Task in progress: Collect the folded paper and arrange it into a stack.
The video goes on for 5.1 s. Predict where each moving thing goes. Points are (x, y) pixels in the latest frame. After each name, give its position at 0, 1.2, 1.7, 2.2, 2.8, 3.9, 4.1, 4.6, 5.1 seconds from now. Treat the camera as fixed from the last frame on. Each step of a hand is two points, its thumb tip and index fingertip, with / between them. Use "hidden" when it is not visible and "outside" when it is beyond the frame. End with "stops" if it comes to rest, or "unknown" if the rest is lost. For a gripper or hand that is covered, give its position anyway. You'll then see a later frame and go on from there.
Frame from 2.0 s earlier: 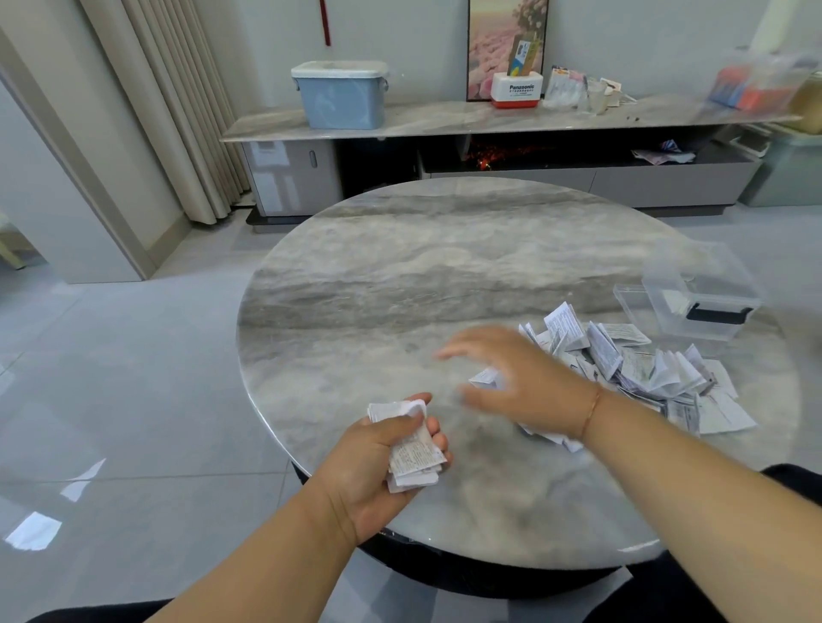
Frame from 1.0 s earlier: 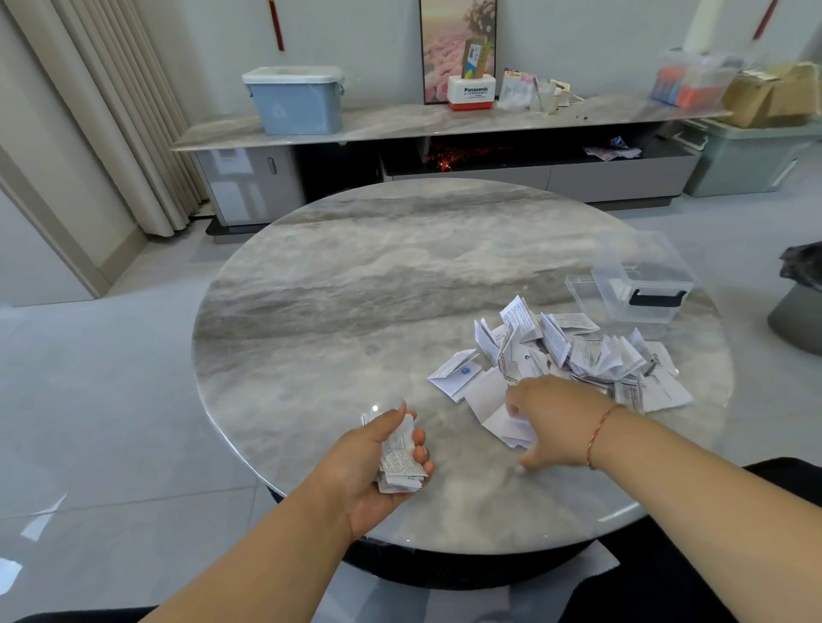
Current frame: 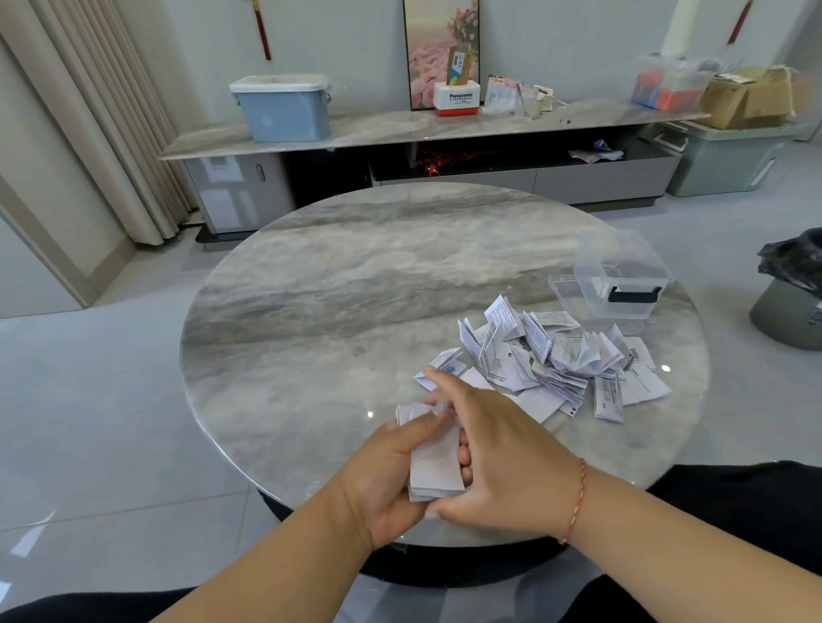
stack of folded papers: (433, 453) (402, 445) (390, 436) (372, 444) (385, 441) (374, 442) (381, 439) (370, 424) (372, 421)
folded white paper: (475, 382) (414, 408) (389, 426) hidden hidden hidden hidden hidden hidden
folded paper with blue dot: (441, 367) (441, 367) (441, 367) (431, 380) (385, 399) hidden hidden hidden hidden
folded white paper: hidden hidden hidden hidden (454, 370) (372, 411) (377, 429) hidden hidden
small folded printed paper: (469, 338) (469, 338) (469, 338) (469, 338) (469, 338) (469, 338) (469, 338) (437, 318) (377, 396)
left hand: (461, 406)/(474, 414) (421, 400)/(438, 397) (419, 417)/(418, 388) (386, 393)/(396, 405) (350, 369)/(419, 387) (347, 376)/(407, 400) (389, 391)/(409, 402) (372, 375)/(384, 386) (375, 369)/(406, 378)
right hand: (422, 512)/(417, 366) (421, 440)/(446, 449) (396, 492)/(402, 379) (438, 370)/(424, 359) (395, 410)/(378, 401) (404, 417)/(385, 413) (403, 422)/(387, 425) (446, 305)/(447, 290) (369, 382)/(383, 377)

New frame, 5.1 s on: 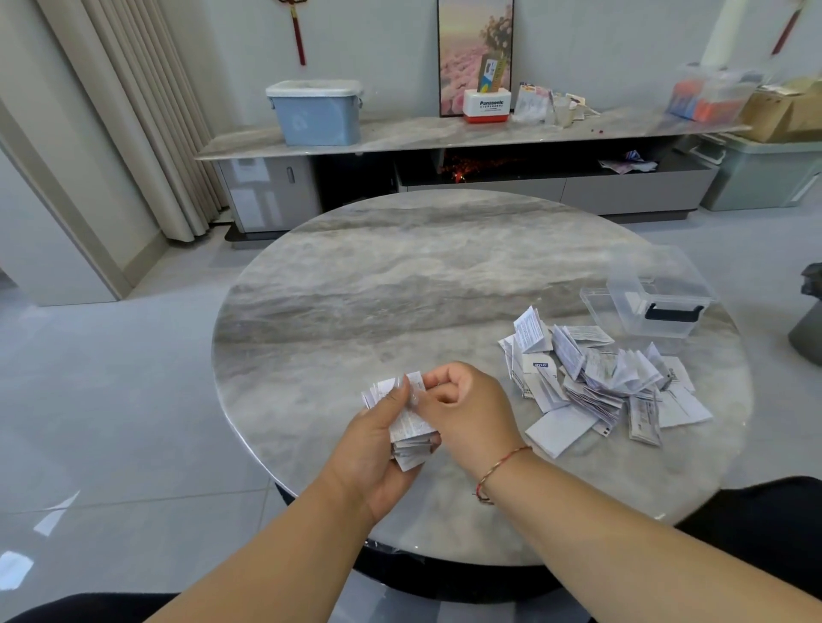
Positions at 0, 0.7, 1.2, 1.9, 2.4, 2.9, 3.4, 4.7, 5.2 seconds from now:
stack of folded papers: (405, 430) (424, 438) (418, 422) (417, 415) (423, 434) (420, 431) (432, 429) (433, 446) (419, 438)
small folded printed paper: (410, 405) (423, 426) hidden hidden hidden hidden hidden hidden hidden
folded printed leaflet: (530, 329) (530, 329) (520, 305) (422, 410) (422, 425) hidden hidden hidden hidden
folded paper with printed header: hidden hidden hidden (520, 348) (517, 343) (498, 355) (443, 406) hidden hidden
folded white paper: hidden hidden hidden hidden hidden (533, 397) hidden (436, 406) (421, 433)
left hand: (410, 378)/(439, 388) (457, 425)/(463, 403) (429, 374)/(443, 382) (433, 380)/(446, 371) (445, 413)/(450, 399) (437, 401)/(441, 397) (427, 370)/(469, 381) (413, 366)/(471, 394) (444, 408)/(455, 398)
right hand: (403, 391)/(417, 386) (433, 386)/(438, 323) (533, 303)/(534, 290) (428, 421)/(434, 366) (497, 342)/(530, 331) (494, 340)/(514, 327) (435, 389)/(449, 384) (450, 419)/(442, 410) (472, 367)/(463, 372)

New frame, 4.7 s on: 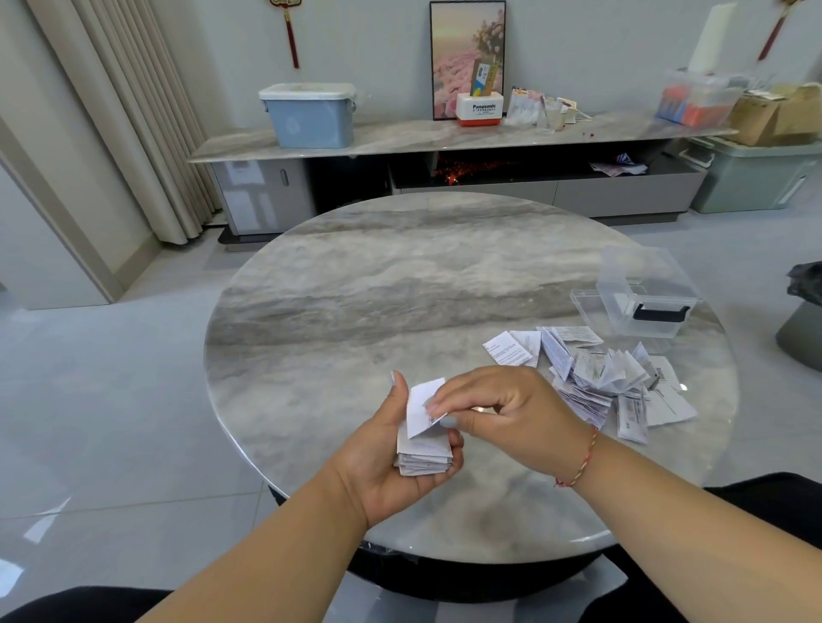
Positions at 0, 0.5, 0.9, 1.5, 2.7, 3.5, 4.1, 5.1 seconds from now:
stack of folded papers: (423, 446) (409, 438) (406, 431) (447, 426) (480, 447) (489, 440) stops
folded white paper: (425, 406) (410, 433) hidden hidden hidden hidden hidden hidden
folded printed paper: (506, 349) (497, 348) (493, 348) (455, 427) hidden hidden hidden hidden
long folded white paper: (546, 420) (546, 420) (546, 420) hidden (543, 429) (536, 430) (564, 367) hidden
left hand: (403, 367)/(460, 394) (433, 408)/(445, 399) (428, 399)/(430, 392) (465, 399)/(467, 383) (489, 388)/(509, 412) (516, 408)/(523, 407) (517, 420)/(520, 411) (482, 464)/(469, 399)
right hand: (439, 419)/(431, 410) (462, 368)/(453, 373) (498, 364)/(509, 354) (467, 405)/(466, 411) (524, 445)/(506, 422) (519, 398)/(524, 399) (552, 366)/(554, 378) (501, 456)/(480, 415)

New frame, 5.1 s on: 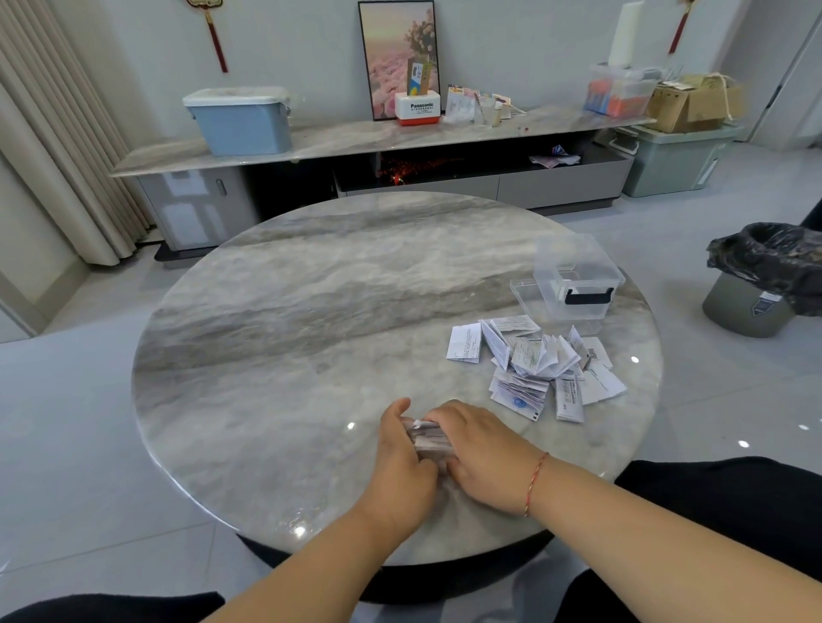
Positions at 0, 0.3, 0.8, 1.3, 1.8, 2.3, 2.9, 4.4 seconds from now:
stack of folded papers: (429, 438) (427, 414) (422, 426) (435, 465) (417, 453) (403, 445) (416, 439) (407, 441)
folded paper with blue logo: (518, 401) (518, 401) (518, 401) (518, 401) (511, 392) (487, 371) (428, 426) hidden
folded white paper: hidden hidden hidden hidden hidden (486, 432) hidden (410, 425)
left hand: (427, 463)/(411, 399) (447, 433)/(452, 399) (460, 434)/(472, 409) (466, 464)/(480, 445) (435, 418)/(445, 420) (423, 412)/(423, 410) (442, 425)/(453, 403) (428, 404)/(441, 404)
right hand: (445, 452)/(423, 414) (425, 431)/(428, 377) (414, 459)/(427, 355) (432, 507)/(392, 389) (545, 422)/(545, 411) (507, 367)/(504, 378) (425, 500)/(402, 372) (423, 407)/(419, 430)

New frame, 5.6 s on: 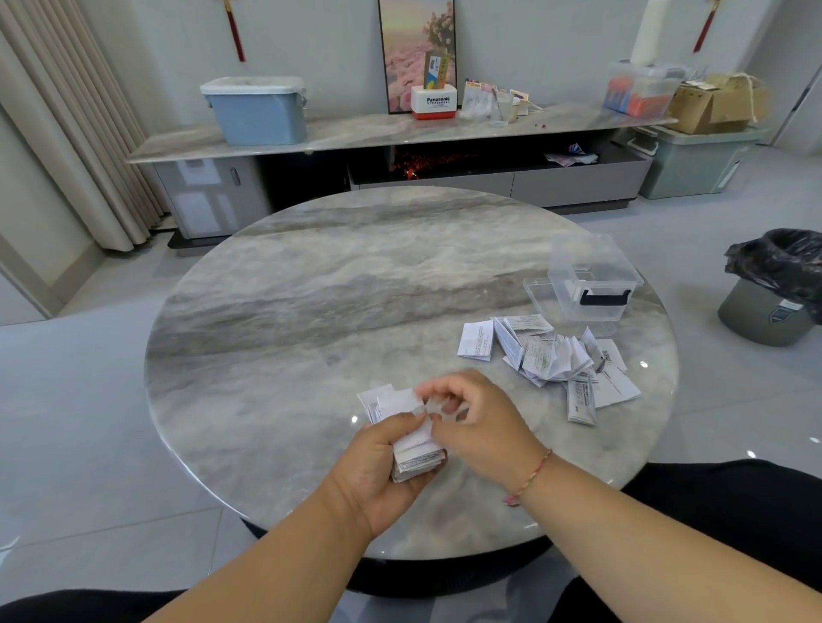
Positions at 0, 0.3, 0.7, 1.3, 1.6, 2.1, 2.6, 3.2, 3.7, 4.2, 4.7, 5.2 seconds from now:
stack of folded papers: (410, 438) (408, 440) (386, 431) (388, 421) (405, 421) (400, 426) (402, 424) (418, 427) (425, 429) (418, 424) (410, 419) (426, 435)
flat folded printed paper: (475, 339) (475, 339) (449, 354) (396, 383) (406, 405) hidden hidden hidden hidden hidden hidden hidden
folded printed leaflet: (507, 342) (507, 342) (507, 342) (507, 342) (491, 341) (463, 339) (409, 406) (418, 422) hidden hidden hidden hidden
folded printed paper: hidden hidden hidden hidden hidden hidden hidden hidden (550, 355) (490, 351) (416, 417) (427, 432)
left hand: (432, 415)/(442, 404) (441, 443)/(449, 419) (411, 406)/(414, 400) (370, 368)/(437, 391) (412, 374)/(423, 388) (412, 381)/(418, 393) (416, 394)/(430, 388) (447, 415)/(454, 400) (454, 407)/(452, 402) (433, 385)/(440, 393) (435, 412)/(442, 395) (447, 433)/(453, 409)
right hand: (421, 422)/(411, 385) (400, 492)/(377, 381) (481, 356)/(469, 356) (404, 406)/(401, 411) (460, 329)/(459, 336) (469, 325)/(473, 313) (404, 394)/(407, 376) (420, 416)/(420, 349) (542, 362)/(554, 364) (505, 348)/(504, 357) (408, 447)/(430, 385) (523, 355)/(549, 341)

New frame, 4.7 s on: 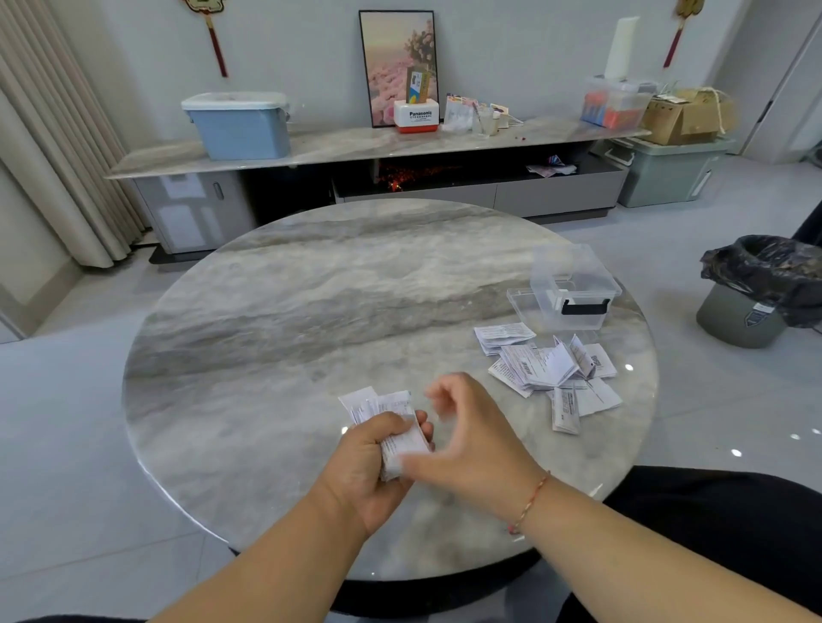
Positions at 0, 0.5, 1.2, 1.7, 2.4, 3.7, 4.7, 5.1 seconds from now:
stack of folded papers: (396, 435) (413, 450) (394, 438) (385, 433) (352, 409) (388, 438) stops
folded printed paper: (402, 433) (414, 448) hidden hidden hidden hidden hidden hidden
folded printed paper: (520, 366) (515, 362) (475, 337) (393, 420) (358, 398) hidden hidden hidden
small folded white paper: hidden hidden hidden hidden (436, 406) (394, 435) hidden hidden
narrow folded printed paper: hidden hidden hidden (508, 376) hidden (502, 368) (379, 437) (382, 436)
left hand: (420, 427)/(427, 410) (434, 448)/(439, 423) (413, 409)/(413, 407) (402, 401)/(424, 399) (358, 385)/(361, 375) (408, 413)/(416, 395) (408, 430)/(419, 407) (405, 433)/(416, 396)
right hand: (393, 464)/(415, 401) (508, 365)/(533, 351) (507, 333)/(492, 319) (417, 410)/(404, 393) (452, 416)/(451, 385) (493, 367)/(514, 364) (375, 501)/(350, 385) (406, 361)/(420, 334)

